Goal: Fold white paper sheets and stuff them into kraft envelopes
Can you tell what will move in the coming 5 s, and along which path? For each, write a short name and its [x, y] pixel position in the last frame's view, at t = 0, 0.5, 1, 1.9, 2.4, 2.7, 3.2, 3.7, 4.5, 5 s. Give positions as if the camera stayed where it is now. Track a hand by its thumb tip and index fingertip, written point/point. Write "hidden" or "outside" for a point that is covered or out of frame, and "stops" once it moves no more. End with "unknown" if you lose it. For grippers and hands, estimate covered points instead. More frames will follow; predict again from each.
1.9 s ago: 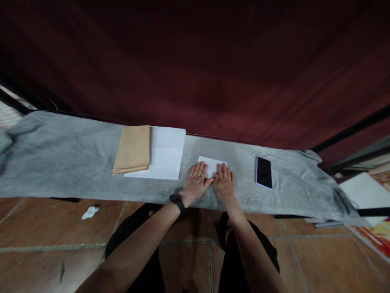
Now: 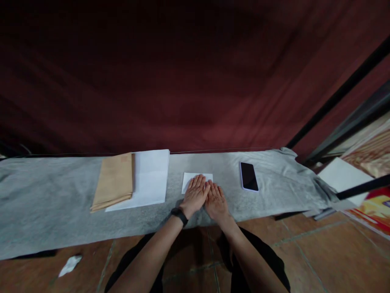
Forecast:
left hand: [207, 187]/[204, 179] [191, 185]/[187, 175] [189, 186]/[188, 175] [187, 187]/[184, 176] [197, 198]/[196, 184] [196, 197]/[189, 183] [194, 193]/[194, 181] [192, 195]/[190, 182] [195, 186]/[194, 174] [196, 186]/[190, 175]
right hand: [207, 197]/[205, 185] [208, 193]/[210, 183] [194, 192]/[194, 183] [211, 185]/[215, 176] [198, 195]/[199, 183] [205, 193]/[208, 181] [202, 194]/[202, 181] [203, 200]/[206, 186] [201, 185]/[205, 175] [209, 185]/[214, 175]

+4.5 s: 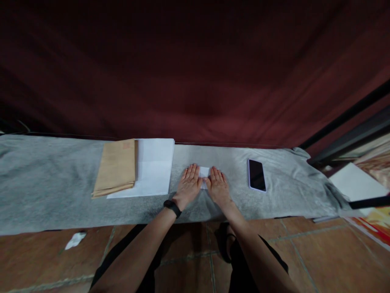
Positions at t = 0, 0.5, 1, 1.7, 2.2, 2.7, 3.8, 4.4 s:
folded white paper sheet: [204, 178] [204, 178] [205, 178] [200, 162] [202, 173] [201, 178] stops
left hand: [200, 180]/[199, 168] [201, 181]/[196, 168] [201, 180]/[195, 168] [198, 170]/[201, 171] [189, 174]/[185, 168] [187, 185]/[190, 179] [207, 200]/[197, 182] [201, 193]/[199, 177]
right hand: [206, 180]/[211, 170] [215, 180]/[220, 170] [217, 180]/[218, 178] [220, 168]/[215, 167] [214, 174]/[214, 169] [214, 174]/[214, 164] [206, 196]/[206, 181] [212, 189]/[213, 177]

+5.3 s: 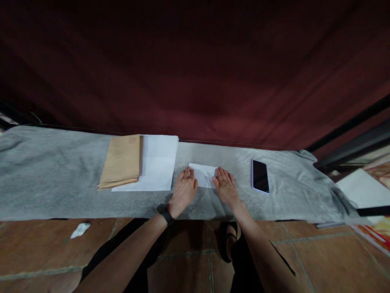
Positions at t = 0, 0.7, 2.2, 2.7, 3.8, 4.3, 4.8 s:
left hand: [194, 180]/[193, 170] [205, 183]/[205, 171] [208, 195]/[206, 179] [203, 197]/[199, 178] [208, 194]/[209, 181] [219, 184]/[221, 176] [215, 178]/[212, 167]
right hand: [214, 180]/[217, 170] [205, 180]/[205, 171] [209, 189]/[212, 175] [215, 190]/[218, 176] [208, 204]/[210, 187] stops

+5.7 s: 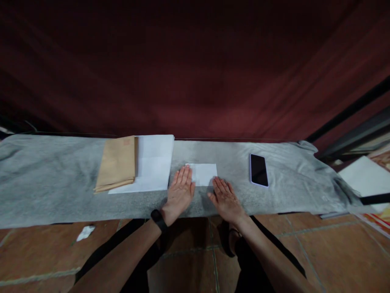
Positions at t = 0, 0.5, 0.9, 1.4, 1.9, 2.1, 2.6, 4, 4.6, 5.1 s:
folded white paper sheet: [201, 175] [201, 175] [200, 175] [205, 160] [200, 169] [201, 173] stops
left hand: [193, 185]/[193, 171] [196, 193]/[193, 179] [184, 187]/[192, 182] [190, 169]/[179, 157] unknown
right hand: [209, 195]/[212, 181] [204, 196]/[208, 180] [204, 190]/[207, 179] [209, 170]/[206, 170] [214, 172]/[217, 171] [213, 174]/[214, 176] [216, 180]/[219, 178] [210, 194]/[210, 179] [213, 192]/[215, 179] [199, 181]/[200, 171]

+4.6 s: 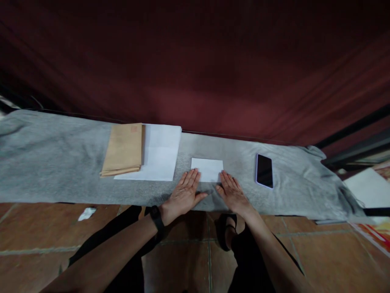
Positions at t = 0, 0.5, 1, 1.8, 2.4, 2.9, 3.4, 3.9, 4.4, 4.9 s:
left hand: [206, 194]/[200, 175] [205, 179]/[206, 166] [204, 176]/[202, 163] [204, 180]/[199, 163] [207, 188]/[209, 173] [203, 188]/[203, 172] [202, 188]/[200, 172] [202, 201]/[201, 185] [206, 198]/[202, 183] [208, 193]/[210, 177]
right hand: [217, 187]/[220, 175] [205, 175]/[206, 165] [208, 173]/[212, 162] [217, 174]/[223, 163] [205, 185]/[208, 171] [211, 185]/[216, 171] [214, 184]/[220, 171] [207, 198]/[209, 182] [217, 192]/[220, 180] [207, 191]/[209, 177]

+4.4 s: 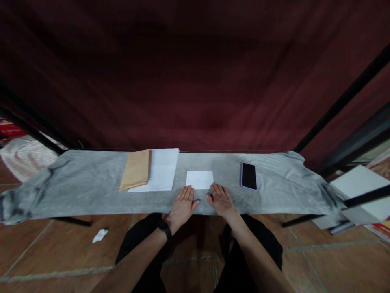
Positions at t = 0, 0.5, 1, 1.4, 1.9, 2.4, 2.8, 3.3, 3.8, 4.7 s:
left hand: [198, 201]/[195, 190] [200, 198]/[202, 185] [203, 198]/[201, 186] [201, 195]/[201, 185] [197, 185]/[199, 177] [200, 186]/[199, 176] unknown
right hand: [208, 196]/[211, 187] [199, 195]/[201, 185] [205, 194]/[210, 183] [206, 189]/[208, 180] [199, 185]/[200, 177] [204, 182]/[207, 174] [208, 181]/[212, 173] [197, 183]/[199, 176] [205, 182]/[209, 173] [213, 181]/[216, 172]

